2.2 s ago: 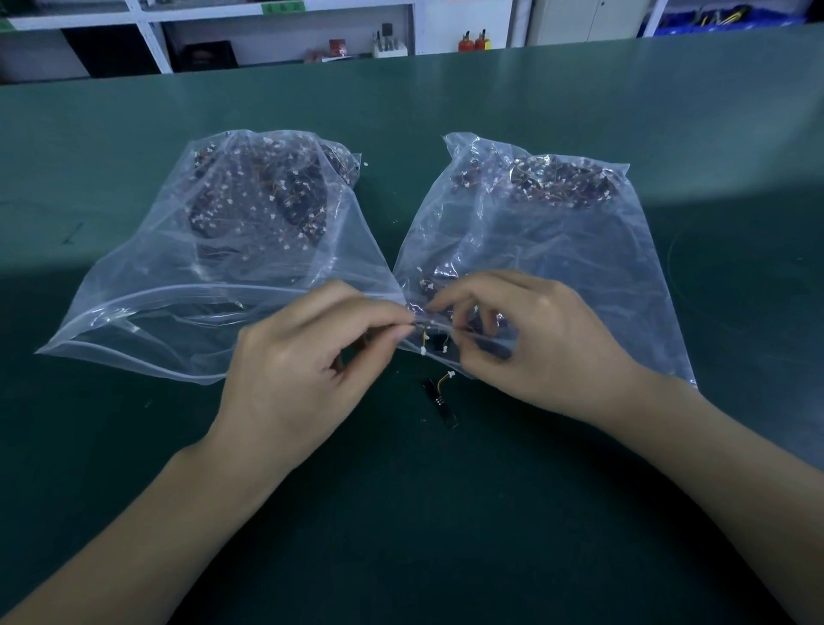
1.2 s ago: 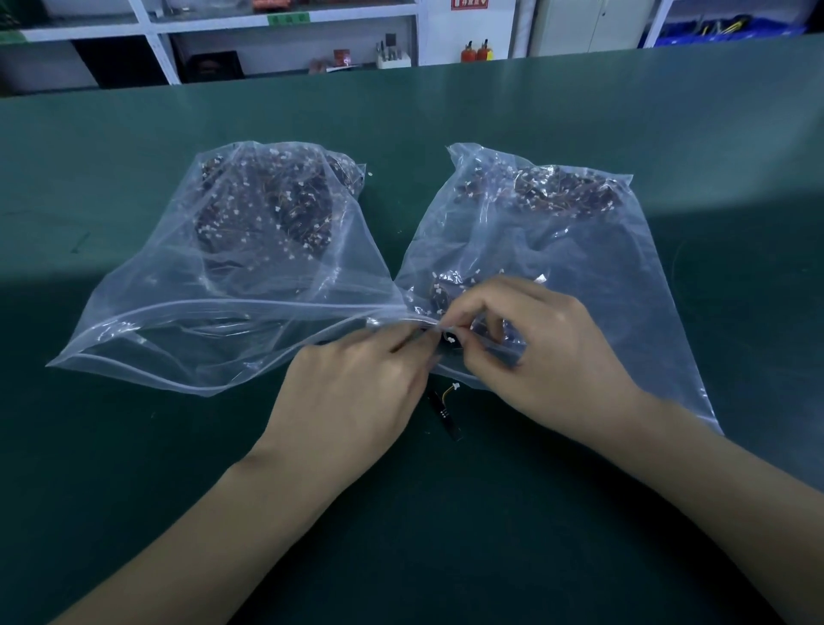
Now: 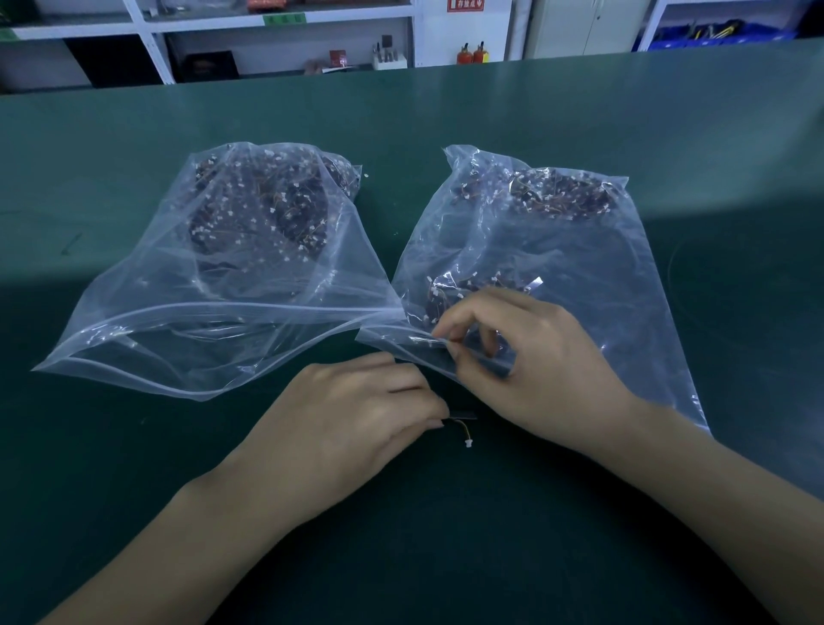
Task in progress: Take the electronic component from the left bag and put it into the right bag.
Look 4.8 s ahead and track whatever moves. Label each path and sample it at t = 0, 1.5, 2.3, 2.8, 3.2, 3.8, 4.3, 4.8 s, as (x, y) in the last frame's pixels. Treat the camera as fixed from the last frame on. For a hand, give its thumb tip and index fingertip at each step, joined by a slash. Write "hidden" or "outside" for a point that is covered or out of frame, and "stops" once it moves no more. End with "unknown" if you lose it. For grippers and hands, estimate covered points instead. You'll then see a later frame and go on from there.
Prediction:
small black circuit board with wire: (456, 420) (423, 334) (424, 343) (426, 333) (438, 338) (448, 339) (438, 341) hidden
left hand: (436, 420)/(438, 418) (399, 333)/(401, 359) (403, 343)/(399, 365) (399, 332)/(403, 347) (396, 336)/(406, 328) (399, 357)/(435, 346) (274, 299)/(259, 333) (291, 316)/(275, 351)
right hand: (463, 353)/(444, 338) (441, 339)/(436, 350) (438, 344)/(440, 359) (433, 347)/(436, 338) (473, 342)/(465, 331) (468, 339)/(460, 332) (464, 343)/(458, 334) (459, 356)/(447, 348)

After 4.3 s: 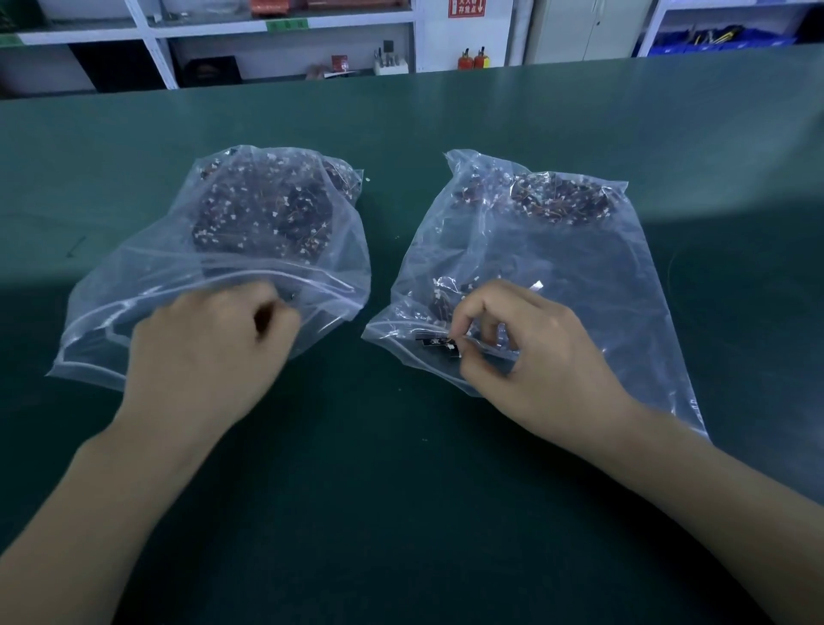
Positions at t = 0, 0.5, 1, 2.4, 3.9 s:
left hand: (276, 302)/(262, 336) (293, 319)/(277, 354) (288, 298)/(310, 292) (391, 339)/(388, 367) (383, 327)/(395, 329)
right hand: (464, 347)/(459, 338) (460, 359)/(448, 351) (453, 366)/(448, 352) (441, 337)/(445, 356) (441, 369)/(437, 323)

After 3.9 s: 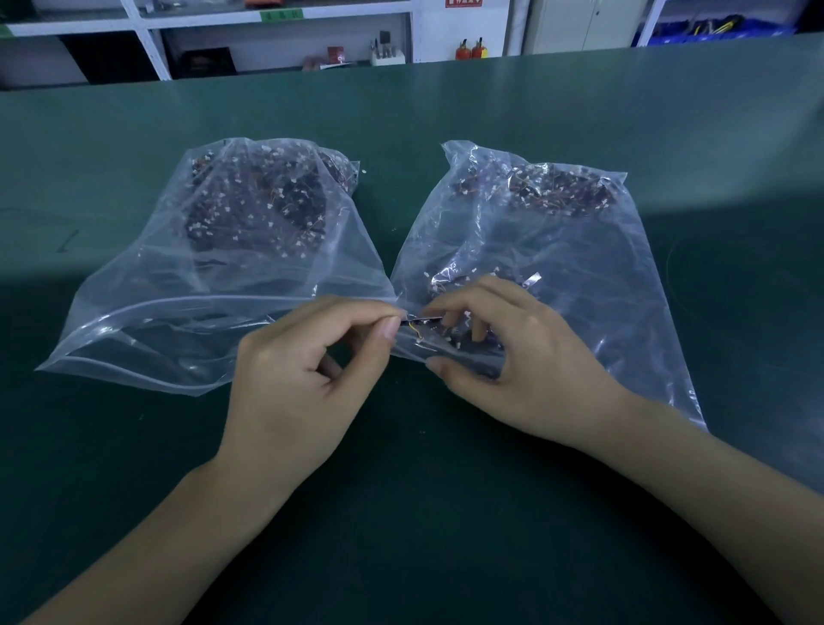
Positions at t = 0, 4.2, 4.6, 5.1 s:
left hand: (379, 318)/(391, 321) (280, 299)/(301, 274) (274, 285)/(283, 287) (386, 333)/(390, 333)
right hand: (438, 360)/(434, 315) (441, 367)/(433, 339) (442, 364)/(433, 333) (451, 335)/(417, 331)

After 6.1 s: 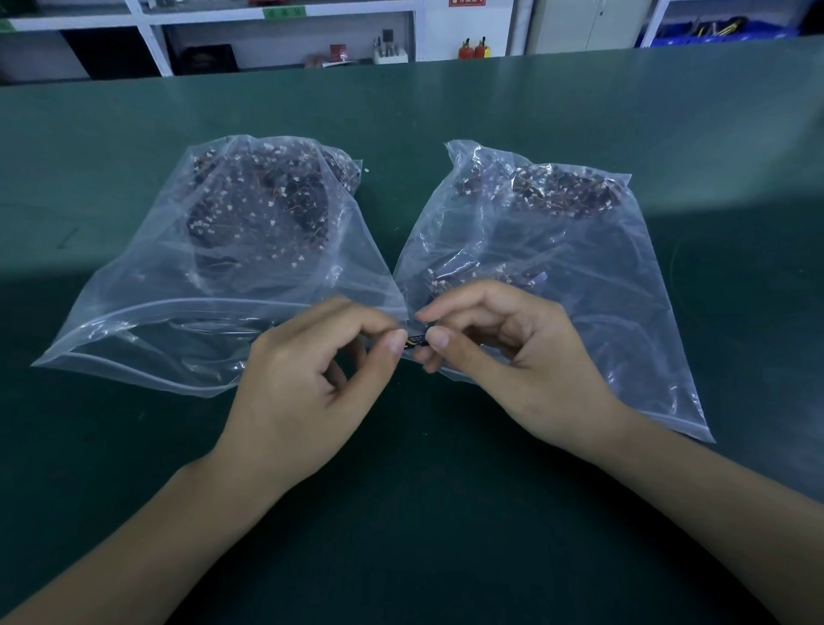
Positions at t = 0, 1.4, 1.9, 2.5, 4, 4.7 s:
small black circuit board with wire: (416, 340) (418, 348) (413, 342) (441, 338) (436, 350) hidden
small black circuit board with wire: hidden hidden hidden hidden (281, 321) (426, 330)
left hand: (392, 334)/(395, 340) (397, 354)/(393, 370) (390, 339)/(395, 335) (403, 357)/(418, 351) (293, 311)/(272, 327) (400, 333)/(404, 303)
right hand: (435, 334)/(428, 318) (435, 341)/(429, 323) (453, 359)/(435, 308) (465, 331)/(453, 322) (465, 347)/(449, 328) (438, 323)/(433, 358)

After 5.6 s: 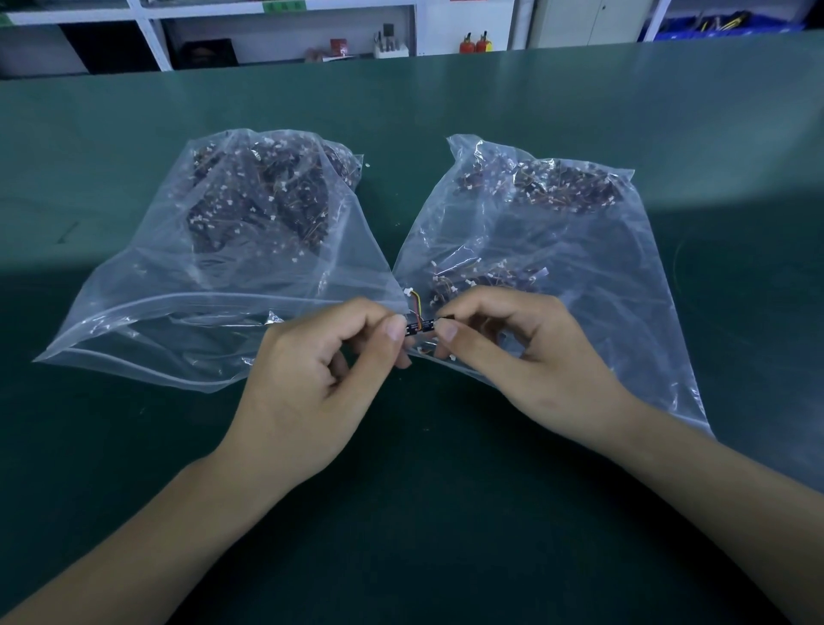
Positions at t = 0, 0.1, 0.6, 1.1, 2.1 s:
small black circuit board with wire: (422, 325) (422, 325) (422, 337) (422, 343) (424, 323)
left hand: (390, 318)/(398, 352) (392, 319)/(400, 351) (402, 339)/(403, 364) (405, 351)/(404, 375) (389, 325)/(398, 324)
right hand: (443, 326)/(442, 346) (443, 325)/(442, 345) (439, 332)/(440, 355) (437, 339)/(439, 360) (434, 364)/(433, 328)

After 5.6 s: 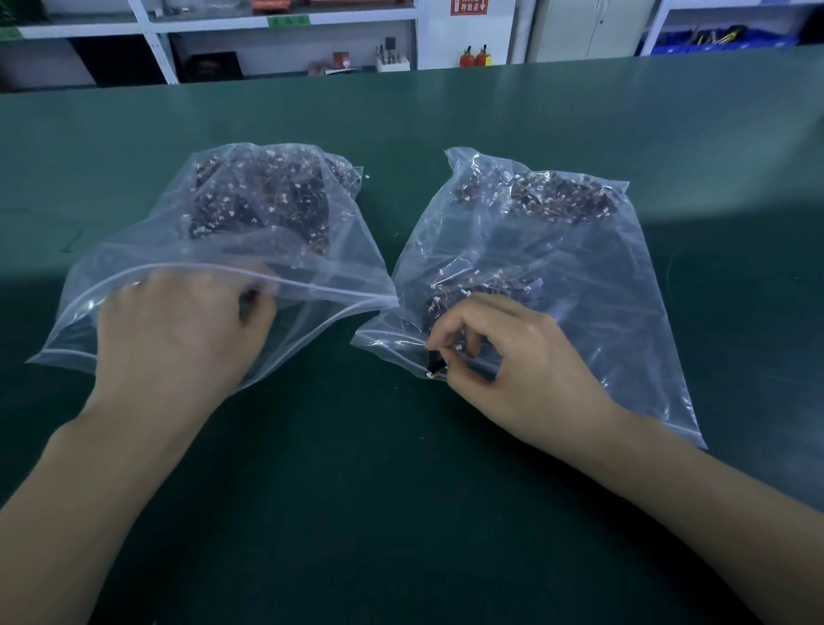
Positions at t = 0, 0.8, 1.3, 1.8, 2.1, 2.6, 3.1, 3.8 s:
small black circuit board with wire: hidden (384, 319) (406, 331) (395, 355) (390, 366) (399, 363) (409, 321) (427, 333)
small black circuit board with wire: hidden hidden (411, 326) (417, 350) (415, 346) (404, 426) (403, 462) (403, 462)
left hand: (285, 272)/(262, 298) (351, 311)/(338, 335) (388, 323)/(371, 336) (388, 338)/(359, 352) (367, 345)/(372, 325) (374, 346)/(390, 325) (390, 329)/(413, 309) (404, 337)/(411, 351)
right hand: (454, 357)/(439, 349) (426, 354)/(418, 321) (428, 350)/(443, 331) (427, 355)/(431, 350) (429, 348)/(428, 346) (401, 420)/(406, 414) (404, 444)/(417, 416) (441, 326)/(443, 346)

